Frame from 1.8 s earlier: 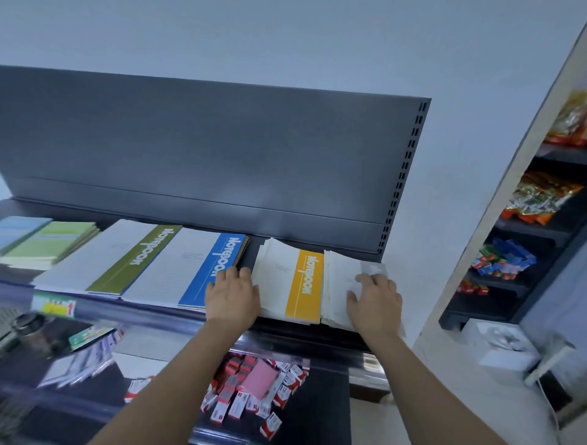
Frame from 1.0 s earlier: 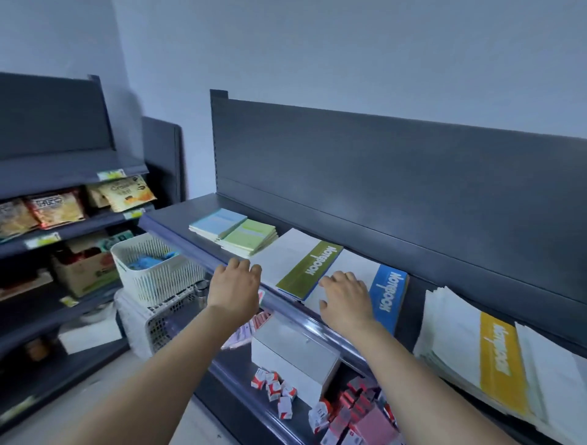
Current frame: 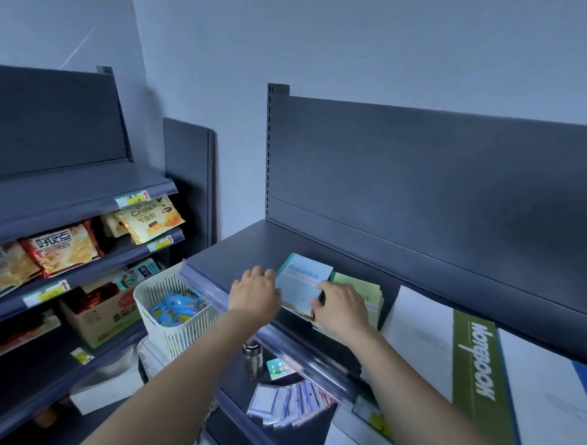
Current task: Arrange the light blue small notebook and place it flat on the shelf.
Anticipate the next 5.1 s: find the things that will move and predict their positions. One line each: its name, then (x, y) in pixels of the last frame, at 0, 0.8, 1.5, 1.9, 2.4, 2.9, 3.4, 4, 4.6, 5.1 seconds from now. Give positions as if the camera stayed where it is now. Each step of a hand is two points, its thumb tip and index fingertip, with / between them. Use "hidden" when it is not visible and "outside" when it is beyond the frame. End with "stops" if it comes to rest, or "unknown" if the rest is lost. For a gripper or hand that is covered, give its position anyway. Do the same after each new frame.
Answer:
light blue small Gambit notebook stack: (302, 283) (299, 273) (285, 239) (285, 239) (277, 234) (286, 240) (286, 245) (254, 242) (231, 246) (233, 248)
left hand: (278, 285)/(270, 275) (298, 266)/(291, 272) (281, 252)/(279, 217) (281, 250)/(278, 216) (280, 248)/(281, 218) (274, 248)/(277, 215) (265, 259)/(278, 233) (237, 249)/(244, 240) (210, 247)/(218, 250) (215, 244)/(221, 247)
right hand: (313, 294)/(319, 286) (313, 267)/(318, 263) (283, 242)/(300, 220) (287, 227)/(312, 218) (267, 218)/(274, 204) (296, 248)/(304, 224) (289, 254)/(295, 236) (265, 243)/(268, 241) (239, 246)/(241, 254) (242, 247)/(246, 255)

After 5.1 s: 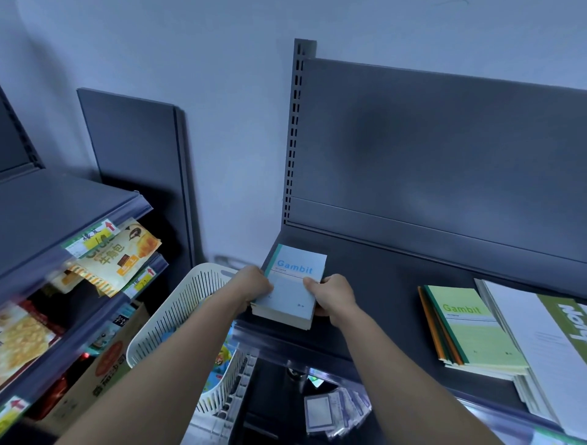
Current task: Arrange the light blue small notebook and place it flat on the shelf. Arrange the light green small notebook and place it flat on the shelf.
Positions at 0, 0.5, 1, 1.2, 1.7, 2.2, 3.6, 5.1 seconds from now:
light green small Gambit notebook stack: (474, 328) (474, 328) (474, 328) (474, 328) (474, 328) (472, 326) (464, 309) (382, 305)
left hand: (266, 286)/(269, 285) (264, 288)/(267, 287) (283, 264)/(277, 260) (334, 269)/(326, 262) (446, 312)/(438, 309) (471, 315)/(448, 314) (459, 322)/(427, 280) (370, 294)/(354, 311)
right hand: (304, 280)/(308, 288) (307, 287)/(305, 290) (332, 281)/(343, 271) (387, 285)/(396, 274) (466, 316)/(477, 305) (474, 322)/(482, 313) (489, 298)/(506, 254) (397, 310)/(396, 329)

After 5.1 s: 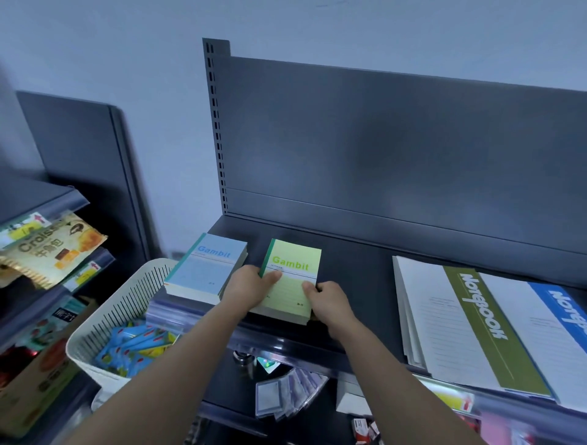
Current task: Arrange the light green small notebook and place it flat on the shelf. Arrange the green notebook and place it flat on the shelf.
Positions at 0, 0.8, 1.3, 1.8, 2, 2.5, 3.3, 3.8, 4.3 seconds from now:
light green small Gambit notebook stack: (289, 279) (285, 289) (276, 286) stops
green-striped large notebook stack: (459, 321) (459, 321) (459, 321) (459, 321) (459, 321) (459, 323) (478, 273) (473, 279) (469, 279)
left hand: (278, 269)/(265, 286) (275, 279)/(259, 278) (276, 267)/(261, 261) (327, 284)/(336, 269) (368, 298)/(375, 284) (424, 310)/(406, 308) (446, 287)/(437, 277) (454, 284)/(420, 256) (449, 289)/(416, 260)
right hand: (302, 282)/(304, 301) (298, 288)/(303, 304) (312, 294)/(323, 296) (406, 320)/(407, 303) (456, 332)/(458, 317) (487, 341)/(493, 329) (494, 299)/(499, 290) (480, 290)/(500, 273) (533, 259)/(584, 226)

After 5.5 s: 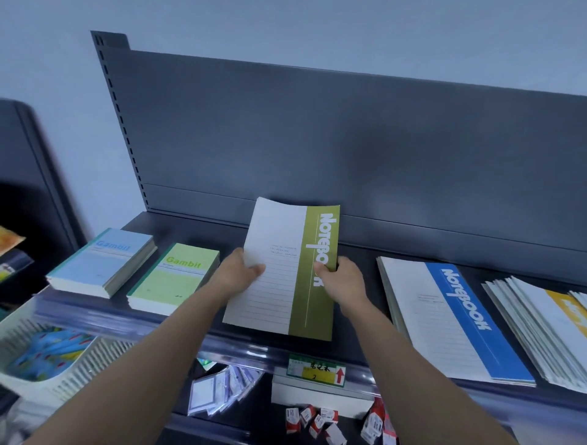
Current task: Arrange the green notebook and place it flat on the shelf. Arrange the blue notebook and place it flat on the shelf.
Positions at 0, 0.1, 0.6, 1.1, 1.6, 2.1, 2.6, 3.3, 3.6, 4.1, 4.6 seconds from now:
green-striped large notebook stack: (286, 268) (281, 273) (277, 286) (277, 287) (269, 285) stops
blue-striped large notebook stack: (448, 317) (448, 317) (448, 317) (448, 317) (448, 317) (431, 315) (430, 313) (446, 267) (436, 265) (440, 263) (416, 271)
left hand: (263, 262)/(249, 255) (259, 266)/(245, 260) (256, 276)/(241, 272) (256, 276)/(238, 270) (306, 273)/(298, 260) (407, 305)/(397, 308) (417, 291)/(408, 291) (429, 273)/(406, 248) (421, 268)/(401, 250) (404, 281)/(393, 261) (386, 268)/(377, 259)
right hand: (317, 261)/(321, 265) (311, 265)/(316, 271) (307, 275)/(315, 287) (303, 279)/(324, 282) (368, 280)/(381, 271) (455, 315)/(483, 316) (461, 308)/(474, 322) (474, 272)/(486, 259) (508, 240)/(551, 189) (488, 266)/(508, 238) (458, 268)/(454, 268)

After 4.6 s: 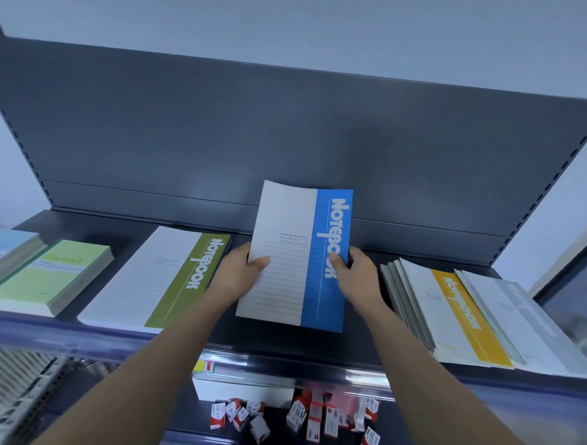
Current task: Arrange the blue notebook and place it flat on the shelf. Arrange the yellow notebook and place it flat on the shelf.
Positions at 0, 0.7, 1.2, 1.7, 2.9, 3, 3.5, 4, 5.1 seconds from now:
blue-striped large notebook stack: (298, 257) (283, 292) (281, 292) (271, 291) stops
yellow-striped notebook stack: (443, 312) (443, 312) (443, 312) (420, 308) (401, 276) (405, 276) (415, 281) (413, 280) (385, 301)
left hand: (266, 254)/(264, 247) (256, 283)/(242, 284) (263, 279)/(250, 262) (397, 293)/(373, 285) (434, 297)/(396, 251) (437, 295)/(396, 250) (423, 299)/(389, 257) (425, 293)/(385, 251) (369, 279)/(356, 301)
right hand: (332, 251)/(333, 252) (315, 279)/(321, 294) (317, 278)/(333, 275) (443, 295)/(441, 289) (424, 288)/(437, 260) (438, 288)/(439, 262) (413, 256)/(409, 218) (499, 237)/(440, 237) (401, 295)/(403, 304)

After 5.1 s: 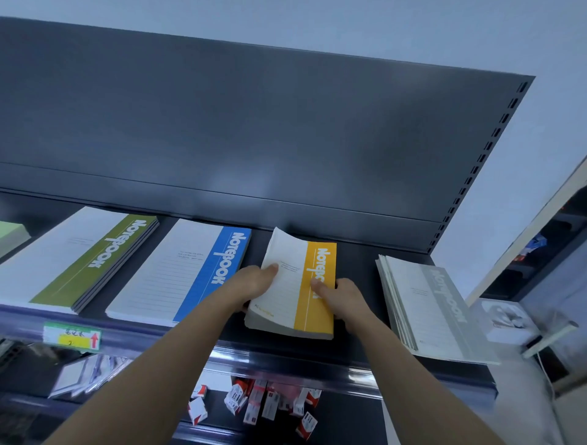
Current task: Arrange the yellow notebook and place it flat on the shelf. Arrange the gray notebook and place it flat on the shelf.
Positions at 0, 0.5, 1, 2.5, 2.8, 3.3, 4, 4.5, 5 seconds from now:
gray-striped notebook stack: (433, 307) (433, 307) (433, 307) (435, 270) (425, 266) (428, 265) (405, 300) (403, 305) (405, 308)
left hand: (276, 262)/(268, 284) (276, 270)/(258, 281) (343, 273)/(325, 257) (427, 280)/(398, 241) (431, 271)/(397, 238) (413, 275)/(388, 249) (384, 273)/(355, 277) (381, 289)/(356, 287) (383, 288)/(357, 291)
right hand: (309, 278)/(317, 289) (308, 282)/(324, 296) (399, 279)/(414, 267) (446, 280)/(450, 250) (448, 252)/(443, 204) (444, 270)/(452, 240) (423, 286)/(427, 301) (419, 291)/(429, 307) (423, 290)/(439, 290)

